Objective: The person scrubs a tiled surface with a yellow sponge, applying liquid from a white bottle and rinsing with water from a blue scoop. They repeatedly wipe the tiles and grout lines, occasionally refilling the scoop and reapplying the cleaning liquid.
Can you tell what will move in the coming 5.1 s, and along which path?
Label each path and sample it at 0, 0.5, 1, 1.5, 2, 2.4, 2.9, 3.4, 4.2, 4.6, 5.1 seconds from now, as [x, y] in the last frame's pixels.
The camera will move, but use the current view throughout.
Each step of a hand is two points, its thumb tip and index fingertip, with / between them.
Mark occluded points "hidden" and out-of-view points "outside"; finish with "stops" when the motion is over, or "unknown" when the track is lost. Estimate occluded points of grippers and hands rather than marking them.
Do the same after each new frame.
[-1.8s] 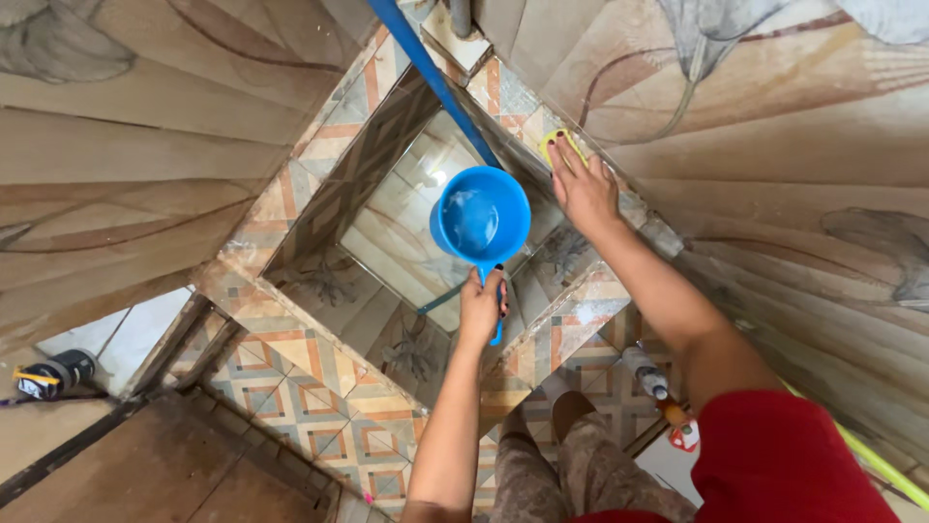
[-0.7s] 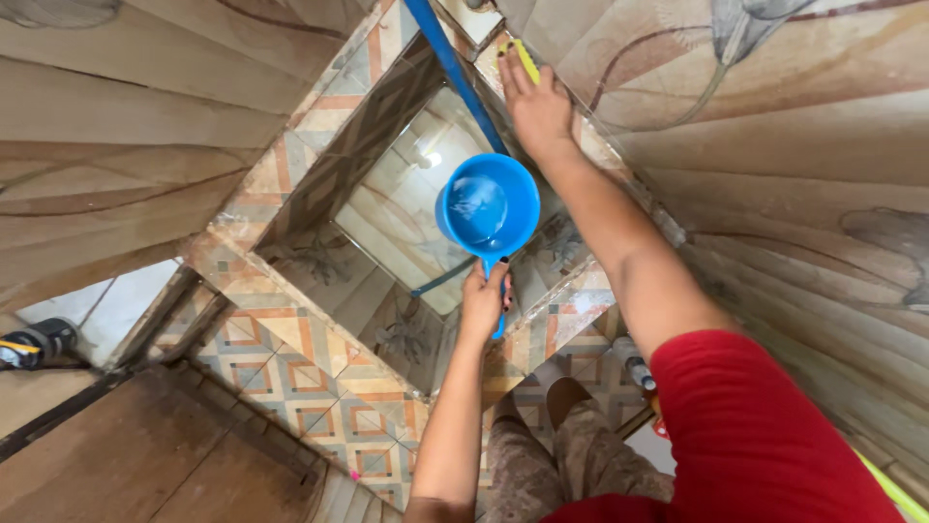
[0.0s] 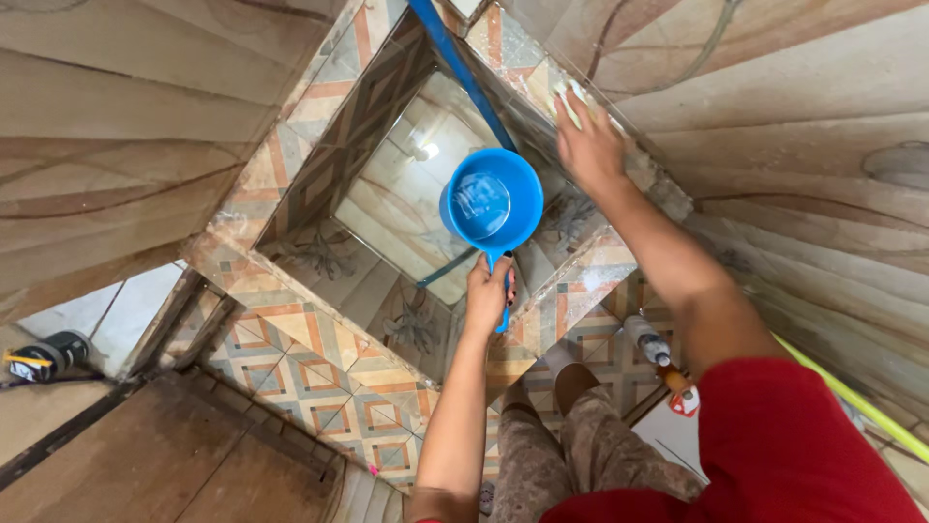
blue plastic water scoop: [493, 202] [488, 198] [490, 198] [527, 212] [535, 215] [531, 215] [548, 219] [543, 214] [558, 218] [555, 220] [555, 235]
yellow scrubbing sponge brush: [570, 99] [606, 141] [575, 111] [618, 142] [636, 182] [607, 132] [623, 147] [655, 190] [673, 213] [638, 136] [666, 158]
left hand: [507, 255]/[508, 261] [505, 253]/[508, 259] [506, 254]/[507, 260] [538, 267]/[537, 274] [543, 271]/[544, 276] [541, 271]/[541, 279] [557, 275]/[556, 284] [553, 271]/[552, 275] [562, 275]/[560, 286] [558, 278]/[556, 288] [557, 292]/[556, 295]
right hand: [562, 135]/[556, 101] [602, 173]/[592, 136] [568, 142]/[556, 106] [607, 173]/[596, 138] [632, 210]/[619, 184] [599, 162]/[589, 131] [611, 180]/[605, 144] [647, 215]/[647, 180] [656, 234]/[662, 203] [624, 168]/[625, 134] [649, 182]/[655, 149]

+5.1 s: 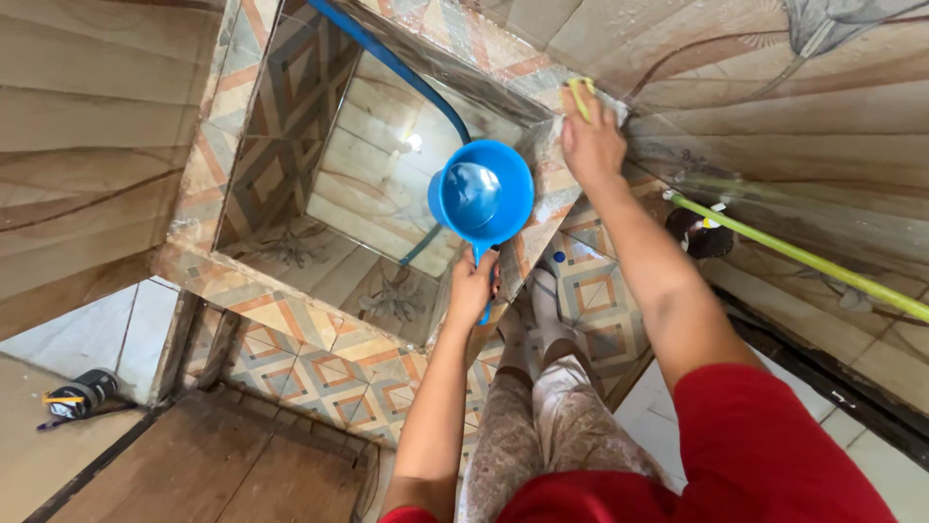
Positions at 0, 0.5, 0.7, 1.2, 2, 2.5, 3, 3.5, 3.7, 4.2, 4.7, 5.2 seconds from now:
blue plastic water scoop: [483, 195] [485, 192] [488, 186] [488, 187] [471, 214] [468, 215] [427, 229] [409, 232] [407, 231] [406, 226] [411, 219] [407, 204]
yellow scrubbing sponge brush: [581, 97] [568, 142] [559, 88] [598, 128] [584, 77] [622, 125] [578, 74] [529, 18] outside [540, 90] [479, 42] [455, 47]
left hand: [493, 252]/[494, 255] [495, 247]/[496, 253] [497, 245]/[497, 250] [499, 246]/[500, 251] [483, 269]/[484, 276] [482, 273]/[483, 280] [447, 284]/[450, 287] [434, 287]/[438, 292] [433, 286]/[438, 291] [434, 279]/[439, 281] [439, 271]/[444, 273] [436, 260]/[440, 260]
right hand: [570, 126]/[566, 91] [559, 165]/[552, 133] [554, 117]/[543, 84] [587, 158]/[582, 121] [605, 128]/[611, 119] [633, 165]/[636, 157] [512, 39]/[511, 28] [559, 72]/[565, 61] [479, 15]/[482, 3] [563, 125]/[563, 117] [497, 83]/[487, 65] [450, 82]/[437, 40]

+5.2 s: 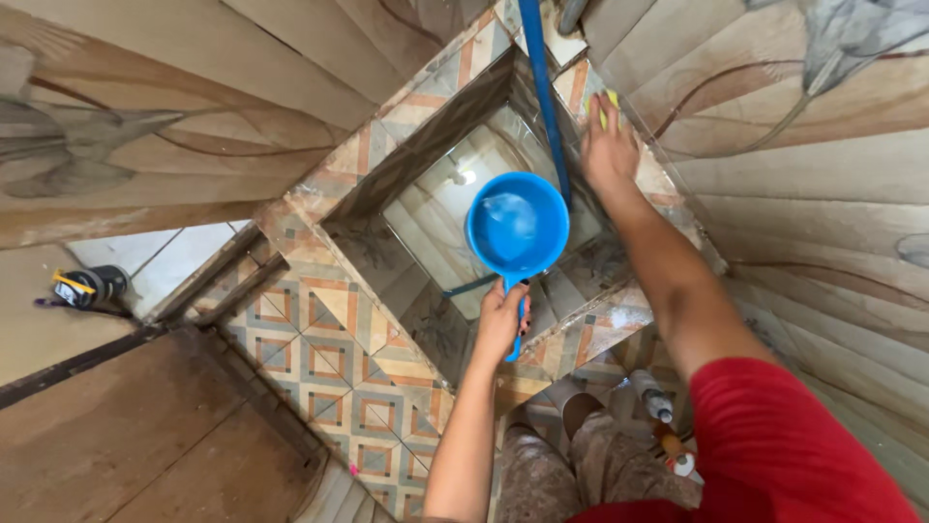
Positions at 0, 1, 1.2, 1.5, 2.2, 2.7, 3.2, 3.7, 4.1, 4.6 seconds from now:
blue plastic water scoop: [517, 227] [506, 238] [513, 244] [523, 252] [572, 302] [500, 264] [335, 226] [284, 200] [278, 185] [279, 187]
yellow scrubbing sponge brush: [607, 109] [629, 98] [668, 173] [629, 248] [634, 294] [570, 246] [396, 76] [321, 114] [321, 115] [321, 139]
left hand: [523, 287]/[525, 288] [514, 293]/[516, 294] [518, 300]/[521, 302] [528, 310]/[529, 316] [565, 355]/[565, 358] [511, 320]/[512, 327] [369, 270]/[376, 263] [335, 232]/[333, 231] [330, 202]/[338, 204] [336, 199]/[342, 200]
right hand: [586, 135]/[594, 96] [611, 127]/[613, 87] [653, 196]/[659, 159] [629, 257]/[631, 234] [622, 316]/[625, 287] [584, 237]/[563, 237] [403, 101]/[393, 71] [338, 142]/[317, 115] [340, 142]/[314, 115] [351, 166]/[338, 153]

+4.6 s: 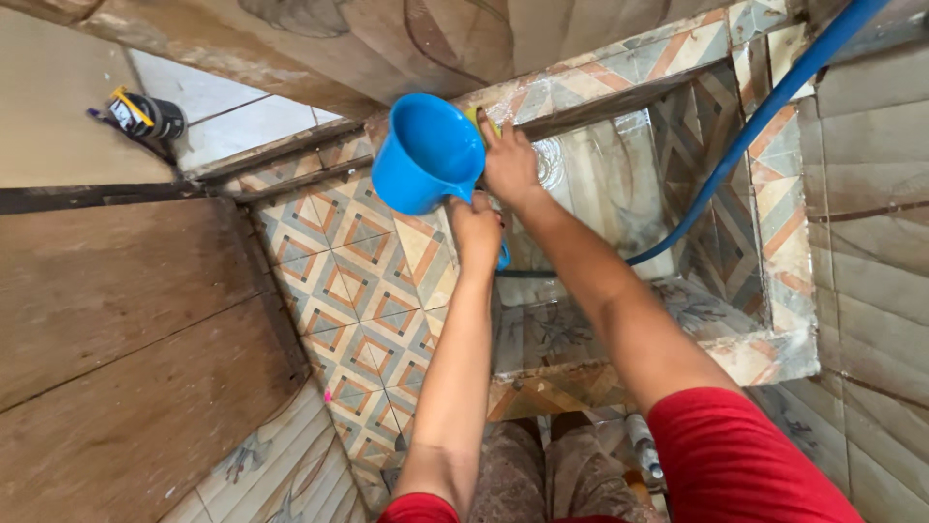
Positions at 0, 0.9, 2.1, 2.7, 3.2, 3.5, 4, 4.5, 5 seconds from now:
blue plastic water scoop: [430, 154] [401, 241] [507, 209] [491, 193] [499, 195] [498, 191] [486, 197] stops
yellow scrubbing sponge brush: [478, 119] [610, 56] [658, 67] [612, 83] [656, 57] [684, 39] [506, 94] [465, 107] [477, 101]
left hand: [481, 193]/[483, 195] [419, 281]/[430, 292] [513, 265]/[502, 258] [464, 235]/[447, 218] [462, 232]/[455, 224] [460, 226]/[453, 225] [455, 230]/[449, 225] [449, 239]/[443, 224] [447, 239]/[441, 226]
right hand: [492, 158]/[487, 140] [592, 81]/[610, 49] [641, 75]/[679, 49] [597, 97]/[625, 74] [699, 47]/[710, 47] [663, 58]/[695, 29] [496, 120]/[502, 85] [475, 136]/[450, 118] [494, 131]/[464, 117]

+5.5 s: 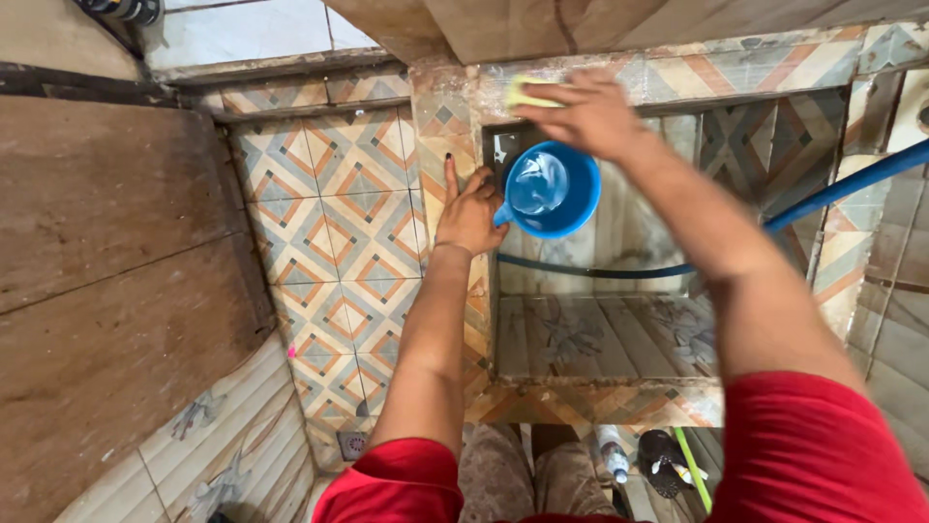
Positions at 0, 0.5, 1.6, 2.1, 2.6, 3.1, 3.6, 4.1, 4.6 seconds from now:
blue plastic water scoop: [550, 190] [539, 194] [543, 193] [555, 189] [554, 187] [550, 195] [562, 184] stops
yellow scrubbing sponge brush: [534, 94] [495, 94] [512, 94] [724, 55] [535, 94] [483, 89] [656, 63] [780, 64] outside
left hand: [502, 228]/[498, 208] [499, 227]/[496, 204] [502, 226]/[495, 209] [507, 224]/[503, 206] [505, 220]/[500, 207] [511, 219]/[505, 207] [517, 217]/[508, 211] stops
right hand: [547, 132]/[521, 113] [499, 129]/[484, 110] [515, 129]/[491, 106] [712, 92]/[700, 74] [546, 134]/[519, 111] [497, 126]/[467, 105] [646, 97]/[659, 82] [809, 43]/[832, 32] outside

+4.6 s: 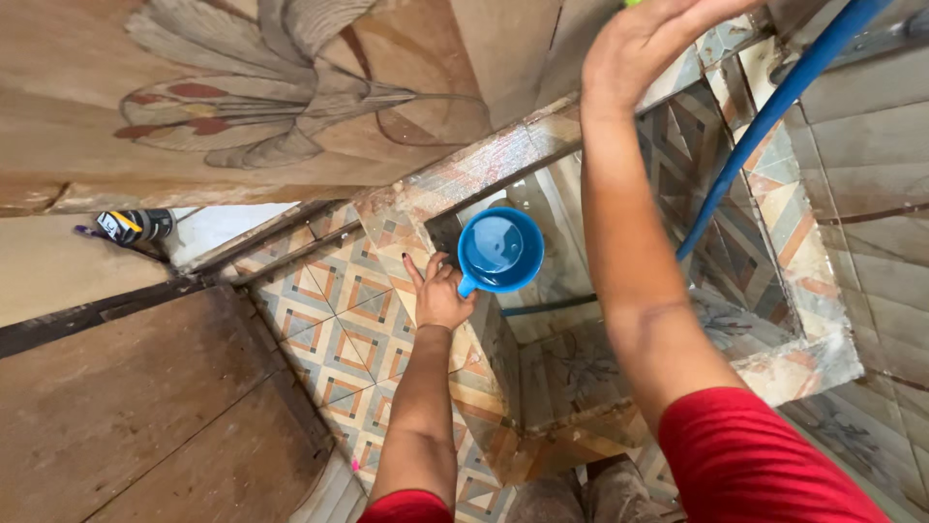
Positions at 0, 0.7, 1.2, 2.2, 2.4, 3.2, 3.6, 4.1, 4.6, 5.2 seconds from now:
blue plastic water scoop: [499, 251] [517, 249] [545, 270] [439, 286] [432, 286] [418, 309] [394, 320] [399, 330] [404, 332] [435, 337]
yellow scrubbing sponge brush: [634, 3] [616, 187] [565, 180] [385, 156] [281, 161] [298, 175] [444, 243] [462, 295] [418, 327] [437, 297]
left hand: [472, 292]/[462, 291] [508, 298]/[493, 284] [546, 332]/[526, 324] [449, 339]/[450, 343] [443, 341]/[445, 346] [427, 360]/[432, 356] [409, 370]/[401, 363] [400, 380]/[383, 365] [408, 382]/[397, 376] [414, 394]/[408, 384]
right hand: [681, 5]/[736, 1] [621, 187]/[626, 147] [529, 284]/[525, 250] [405, 171]/[348, 204] [332, 182]/[283, 217] [315, 190]/[283, 204] [433, 224]/[433, 199] [449, 297]/[462, 257] [414, 346]/[420, 311] [445, 310]/[450, 284]

